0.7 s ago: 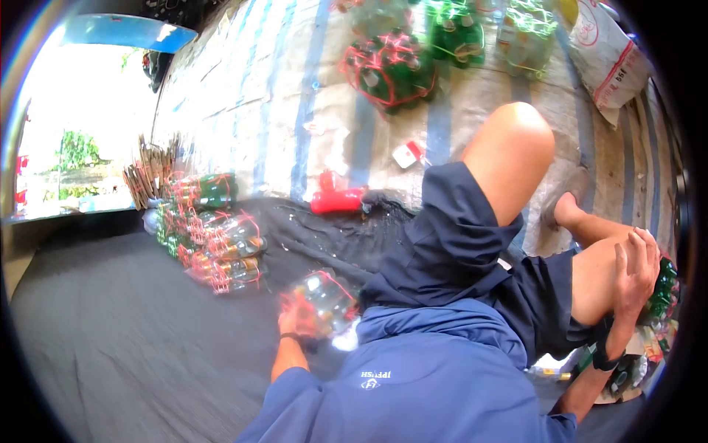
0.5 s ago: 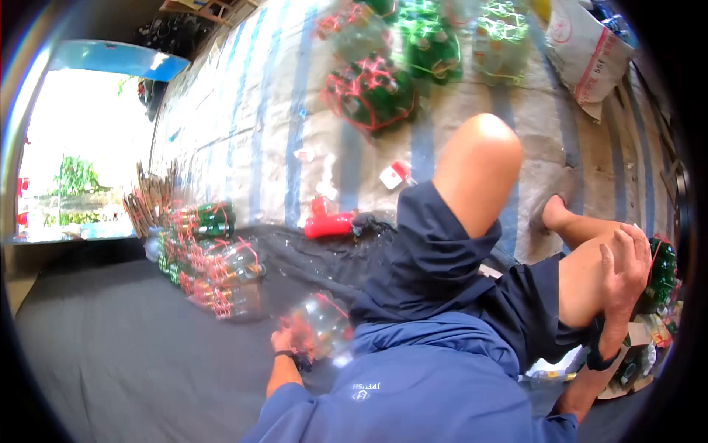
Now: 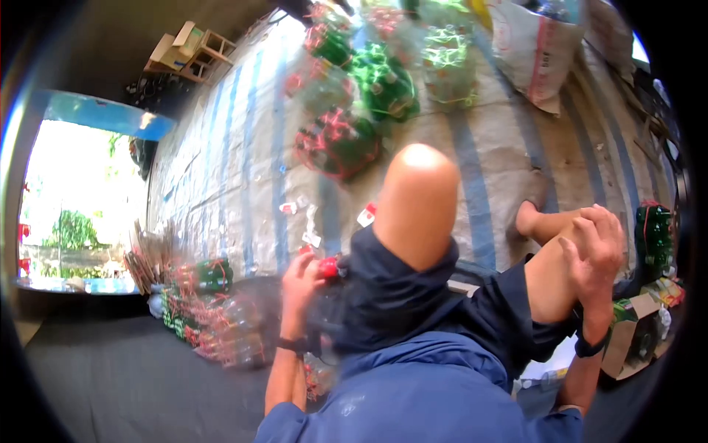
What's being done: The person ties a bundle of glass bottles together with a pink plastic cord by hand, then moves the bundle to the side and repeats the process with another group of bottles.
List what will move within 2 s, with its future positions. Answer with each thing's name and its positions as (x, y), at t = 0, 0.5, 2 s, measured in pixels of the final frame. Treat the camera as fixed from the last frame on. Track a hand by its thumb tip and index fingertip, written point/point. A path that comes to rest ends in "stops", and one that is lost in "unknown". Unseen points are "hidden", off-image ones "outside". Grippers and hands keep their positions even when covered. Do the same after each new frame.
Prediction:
left hand: (314, 261)/(310, 252) (396, 188)/(378, 146) (363, 179)/(347, 150)
right hand: (573, 239)/(582, 219) (563, 247)/(565, 224) (416, 200)/(419, 203)

